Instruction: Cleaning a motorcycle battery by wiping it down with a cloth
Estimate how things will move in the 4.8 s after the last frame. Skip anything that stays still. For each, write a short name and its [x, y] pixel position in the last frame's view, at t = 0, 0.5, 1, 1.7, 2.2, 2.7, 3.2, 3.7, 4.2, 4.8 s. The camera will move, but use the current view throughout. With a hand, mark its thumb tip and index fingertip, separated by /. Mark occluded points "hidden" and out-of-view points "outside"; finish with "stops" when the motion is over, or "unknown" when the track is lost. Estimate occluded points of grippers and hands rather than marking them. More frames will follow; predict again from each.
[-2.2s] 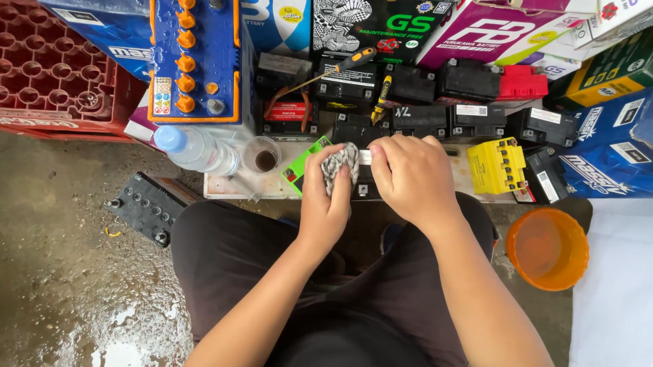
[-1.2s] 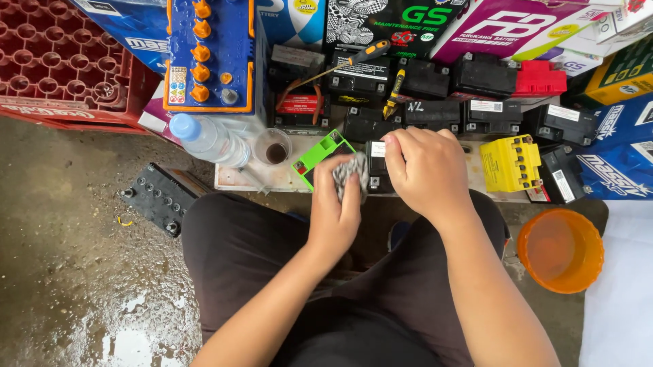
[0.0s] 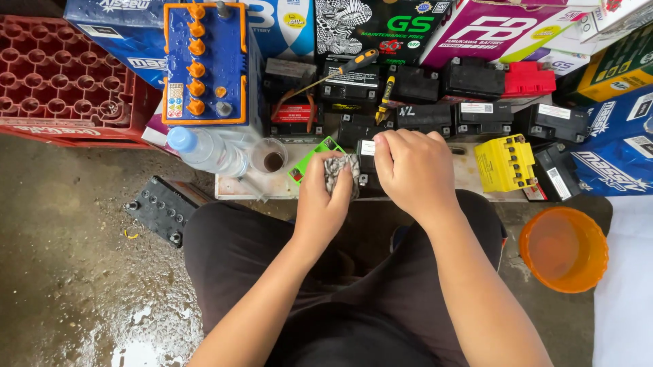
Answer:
white checkered cloth: [342, 173] [347, 186] [345, 199] [331, 190] [345, 194] [349, 202] [352, 200] [351, 227] [343, 238] [412, 230]
black motorcycle battery with red lettering and white label: [375, 168] [379, 168] [381, 166] [378, 170] [379, 166] [380, 168] [381, 169] [399, 178] stops
left hand: [346, 170]/[340, 157] [350, 180]/[344, 169] [346, 196]/[340, 184] [333, 192]/[324, 180] [349, 197]/[342, 185] [351, 206]/[343, 191] [354, 206]/[351, 199] [358, 232]/[351, 214] [319, 228]/[340, 208] [362, 220]/[372, 188]
right hand: [378, 137]/[388, 162] [380, 135]/[389, 164] [382, 137]/[390, 162] [382, 135]/[390, 162] [382, 135]/[389, 160] [383, 136]/[387, 158] [382, 135]/[386, 160] [381, 143]/[385, 112] [424, 146]/[417, 128] [388, 245]/[432, 216]

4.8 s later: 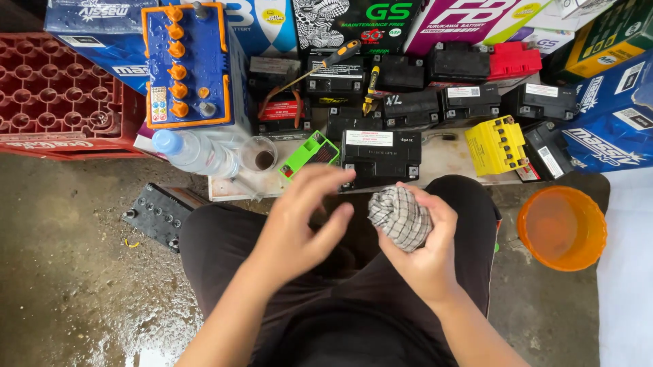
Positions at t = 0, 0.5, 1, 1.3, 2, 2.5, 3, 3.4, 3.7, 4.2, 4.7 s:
white checkered cloth: [399, 216] [398, 211] [379, 207] [392, 206] [384, 215] [374, 209] [374, 209] [387, 219] [394, 210] [419, 198] [430, 192]
black motorcycle battery with red lettering and white label: [381, 158] [385, 157] [384, 157] [381, 159] [382, 161] [384, 160] [384, 159] [384, 160] [387, 160] [393, 157] [393, 153]
left hand: [347, 209]/[354, 176] [360, 184]/[375, 133] [350, 196]/[363, 134] [354, 201]/[373, 160] [352, 198]/[371, 163] [349, 199]/[371, 164] [352, 198]/[371, 162] [356, 199]/[372, 161] [347, 211]/[378, 157] [367, 202]/[416, 141] [390, 174]/[414, 122]
right hand: [377, 233]/[418, 200] [380, 219]/[408, 199] [371, 211]/[386, 195] [382, 210]/[398, 189] [377, 223]/[384, 188] [370, 227]/[377, 183] [373, 222]/[377, 180] [381, 232]/[386, 190] [384, 217]/[402, 192] [407, 203]/[435, 184] [425, 188]/[451, 179]

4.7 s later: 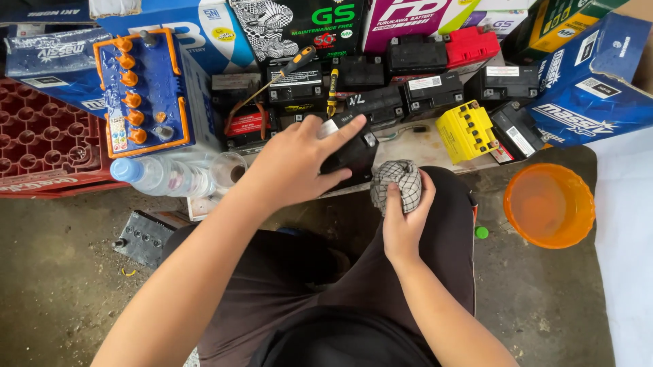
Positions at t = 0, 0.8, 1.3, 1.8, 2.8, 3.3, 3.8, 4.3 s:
white checkered cloth: [396, 187] [399, 197] [353, 183] [351, 170] [326, 183] [318, 197] [309, 211] [308, 199]
black motorcycle battery with red lettering and white label: [348, 153] [318, 180] [316, 195] [318, 181] [318, 174] [328, 172] stops
left hand: [348, 174]/[362, 120] [291, 171]/[286, 137] [307, 197]/[285, 151] [315, 188]/[289, 147] [294, 166]/[288, 137] [289, 165]/[291, 139] [272, 165]/[292, 138] [277, 163]/[292, 141]
right hand: [389, 183]/[415, 171] [391, 201]/[424, 178] [344, 195]/[345, 165] [346, 180]/[347, 149] [322, 202]/[317, 169] [313, 216]/[306, 186] [305, 234]/[294, 203] [310, 217]/[293, 186]

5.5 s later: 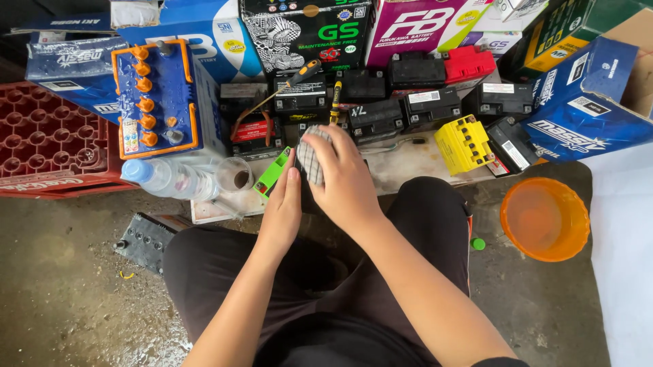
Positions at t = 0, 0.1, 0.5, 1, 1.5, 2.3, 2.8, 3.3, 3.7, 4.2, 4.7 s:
white checkered cloth: [313, 154] [312, 175] [326, 154] [333, 181] [343, 187] [330, 150] [388, 160] [420, 162] [414, 165] [402, 171] [411, 182]
black motorcycle battery with red lettering and white label: [321, 183] [325, 180] [319, 179] [314, 175] [312, 179] [308, 183] [308, 181] [302, 179] stops
black plastic battery cap strip: hidden hidden hidden hidden hidden hidden hidden [280, 176] [274, 171] [280, 172] [250, 180]
left hand: [294, 167]/[293, 144] [291, 167]/[293, 145] [289, 166]/[292, 146] [289, 166]/[292, 146] [287, 165]/[291, 146] [286, 165]/[290, 146] [282, 169]/[291, 149] [276, 175]/[290, 164] [270, 171]/[268, 152] [277, 172]/[278, 165] [265, 189]/[270, 173]
right hand: [314, 170]/[304, 139] [316, 195]/[302, 163] [327, 171]/[317, 137] [342, 199]/[325, 166] [345, 201]/[336, 172] [328, 159]/[329, 123] [393, 157]/[410, 143] [432, 160]/[456, 148] [425, 164]/[444, 149] [413, 169]/[428, 151] [437, 182]/[453, 151]

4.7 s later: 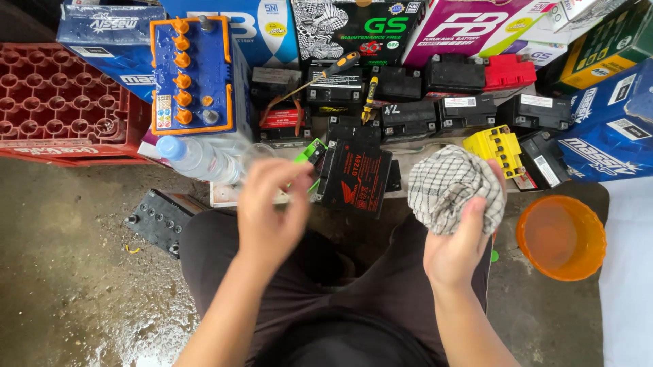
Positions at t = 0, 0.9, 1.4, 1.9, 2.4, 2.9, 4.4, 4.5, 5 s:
white checkered cloth: [454, 191] [371, 240] [411, 261] [395, 221] [420, 228] [452, 224] [312, 273] [303, 270] [262, 282]
left hand: [303, 181]/[312, 167] [330, 209]/[346, 201] [323, 188]/[339, 178] [402, 250]/[407, 228] [239, 172]/[241, 156] [270, 230]/[244, 237] [284, 306]/[305, 272] [268, 310]/[284, 267] [228, 320]/[250, 265]
right hand: [484, 193]/[503, 163] [404, 259]/[394, 214] [460, 239]/[451, 225] [432, 251]/[412, 206] [615, 204]/[590, 190] outside/[642, 208] [379, 254]/[342, 229] [387, 242]/[360, 211] [331, 264]/[321, 251]

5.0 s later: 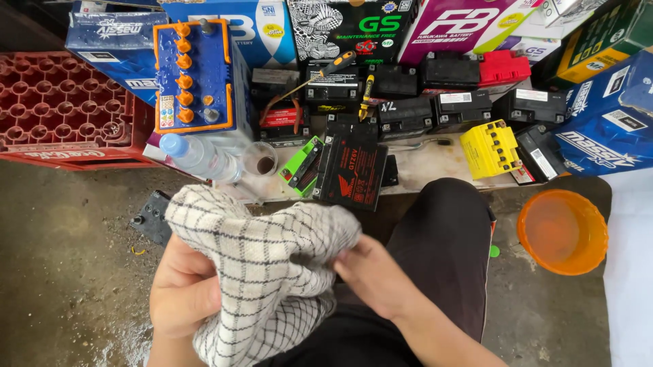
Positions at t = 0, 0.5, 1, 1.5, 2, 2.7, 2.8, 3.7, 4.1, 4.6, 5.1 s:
white checkered cloth: [263, 270] [288, 267] [292, 239] [311, 234] [335, 216] [356, 228] [373, 241] [366, 145] [366, 114] [353, 180] [350, 188]
left hand: [230, 297]/[250, 247] [222, 289]/[233, 212] [222, 269]/[211, 193] [271, 265]/[259, 179] [278, 238]/[280, 178] [278, 237]/[287, 223] [275, 240]/[279, 232] [305, 92]/[308, 83] [291, 38]/[295, 33] [297, 205]/[306, 200] [298, 236]/[295, 182]
right hand: [331, 256]/[322, 243] [415, 243]/[331, 238] [403, 271]/[402, 211] [409, 258]/[417, 199] [421, 261]/[418, 213] [439, 260]/[442, 250] [462, 276]/[464, 265] [448, 89]/[450, 88] [465, 52]/[473, 51] [407, 204]/[406, 199] [418, 212]/[403, 197]

